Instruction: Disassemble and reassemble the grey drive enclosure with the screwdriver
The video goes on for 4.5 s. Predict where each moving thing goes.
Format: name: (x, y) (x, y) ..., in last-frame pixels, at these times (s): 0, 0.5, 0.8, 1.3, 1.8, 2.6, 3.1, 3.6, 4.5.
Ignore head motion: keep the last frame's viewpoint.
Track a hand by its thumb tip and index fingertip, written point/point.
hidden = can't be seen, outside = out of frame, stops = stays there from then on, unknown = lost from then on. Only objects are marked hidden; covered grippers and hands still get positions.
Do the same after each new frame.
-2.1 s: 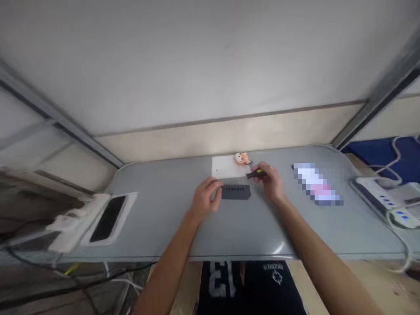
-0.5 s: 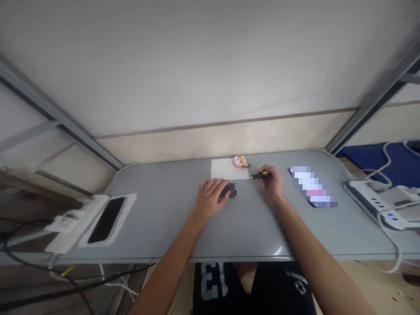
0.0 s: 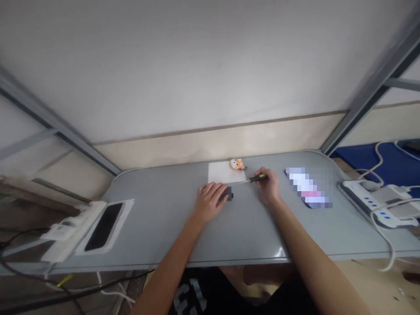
black and yellow screwdriver: (255, 179) (254, 180) (255, 180) (259, 177) (259, 172) (265, 200) (253, 202) (249, 204) (260, 194)
left hand: (226, 195)/(228, 187) (226, 195)/(228, 184) (226, 195)/(229, 187) (228, 195)/(233, 189) (222, 199)/(222, 190) (220, 191)/(220, 185) (216, 189)/(219, 183) (220, 194)/(223, 191) (220, 187)/(221, 189)
right hand: (263, 170)/(258, 174) (262, 171)/(257, 175) (263, 170)/(258, 175) (268, 168)/(265, 173) (268, 166)/(261, 169) (273, 193)/(267, 199) (259, 195)/(254, 201) (256, 197)/(250, 202) (271, 188)/(262, 192)

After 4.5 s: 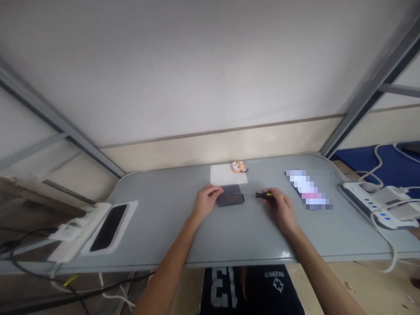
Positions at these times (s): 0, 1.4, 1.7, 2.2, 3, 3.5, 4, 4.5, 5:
grey drive enclosure body with circuit board: (230, 196) (223, 206) (223, 206) (221, 206) (221, 206) (221, 206) (227, 205) (238, 197) (241, 198)
grey enclosure cover with red lettering: (230, 194) (224, 204) (224, 204) (222, 204) (222, 204) (222, 204) (228, 203) (238, 195) (241, 196)
left hand: (222, 188)/(224, 190) (225, 190)/(235, 190) (223, 192)/(235, 192) (217, 182)/(225, 182) (218, 178)/(218, 179) (215, 177)/(218, 177) (226, 209)/(229, 191) (239, 210)/(235, 191) (244, 210)/(238, 193)
right hand: (272, 189)/(263, 193) (265, 191)/(260, 197) (266, 191)/(260, 197) (262, 191)/(257, 192) (261, 193)/(255, 193) (266, 191)/(260, 192) (275, 189)/(268, 187) (264, 192)/(264, 186) (260, 197)/(261, 191)

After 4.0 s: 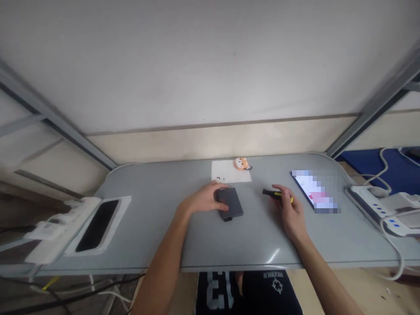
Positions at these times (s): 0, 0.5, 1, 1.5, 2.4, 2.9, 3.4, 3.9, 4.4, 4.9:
black and yellow screwdriver: (269, 193) (271, 189) (270, 193) (258, 200) (273, 194) (271, 201) (254, 172) (254, 177) (253, 175) (250, 172)
grey drive enclosure body with circuit board: (229, 204) (241, 196) (244, 197) (240, 199) (233, 197) stops
grey enclosure cover with red lettering: (230, 202) (241, 194) (245, 195) (243, 197) (258, 194) (262, 192) stops
left hand: (228, 208)/(231, 189) (242, 210)/(238, 189) (247, 210)/(241, 191) (244, 219)/(248, 186) (229, 209)/(237, 185) (231, 193)/(241, 189) (226, 196)/(236, 191) (233, 197)/(239, 194) (241, 205)/(241, 195) (240, 205)/(239, 197)
right hand: (283, 190)/(273, 187) (271, 193)/(270, 185) (266, 197)/(266, 190) (255, 206)/(254, 199) (268, 197)/(268, 192) (272, 205)/(270, 200) (250, 160)/(250, 170) (248, 169)/(250, 176) (246, 167)/(248, 173) (259, 158)/(250, 162)

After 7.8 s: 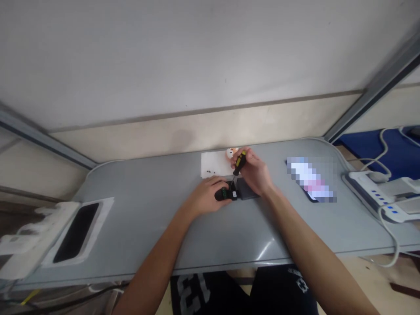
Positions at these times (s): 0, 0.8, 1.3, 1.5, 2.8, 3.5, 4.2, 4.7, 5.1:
black and yellow screwdriver: (240, 164) (241, 164) (239, 164) (238, 164) (239, 163) (243, 162) (249, 161) (232, 171) (229, 172)
left hand: (231, 200)/(230, 192) (230, 201)/(229, 186) (230, 201)/(230, 186) (230, 201)/(229, 187) (231, 202)/(229, 187) (229, 193)/(228, 190) (226, 166)/(226, 169) (205, 184)/(212, 184) (211, 187)/(215, 188)
right hand: (248, 148)/(243, 157) (244, 150)/(244, 155) (244, 150)/(241, 156) (249, 147)/(237, 156) (246, 150)/(241, 157) (252, 148)/(243, 154) (269, 142)/(258, 151) (245, 155)/(237, 164) (241, 158)/(236, 166)

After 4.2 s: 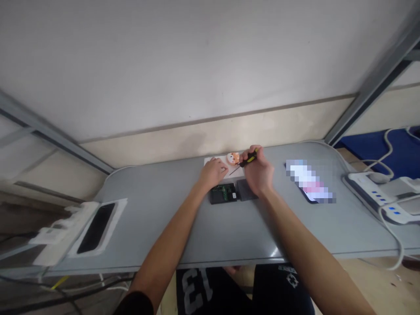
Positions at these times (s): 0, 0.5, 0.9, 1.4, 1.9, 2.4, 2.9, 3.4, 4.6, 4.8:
black and yellow screwdriver: (245, 163) (230, 172) (227, 173) (224, 175) (218, 169) (218, 169) stops
left hand: (228, 169)/(228, 172) (208, 186)/(214, 186) (213, 188)/(217, 189) stops
right hand: (262, 145)/(254, 154) (240, 157)/(235, 166) (238, 160)/(234, 168) (233, 161)/(229, 169) (218, 154)/(221, 160) (221, 153)/(222, 158) (223, 152)/(225, 158) (224, 153)/(227, 161) (229, 147)/(220, 158) (221, 154)/(224, 159)

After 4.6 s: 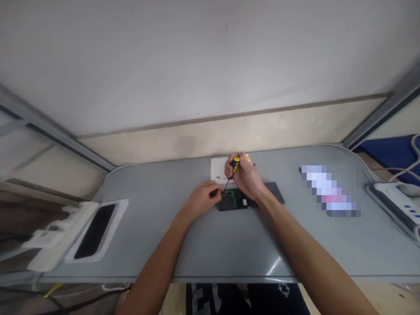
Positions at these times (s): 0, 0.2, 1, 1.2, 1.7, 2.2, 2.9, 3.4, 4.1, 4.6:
right hand: (243, 150)/(232, 161) (235, 157)/(237, 162) (244, 151)/(236, 160) (240, 155)/(239, 163) (240, 153)/(240, 162) (237, 155)/(239, 162) (245, 148)/(237, 156) (243, 152)/(236, 156) (238, 154)/(240, 162) (235, 158)/(239, 164)

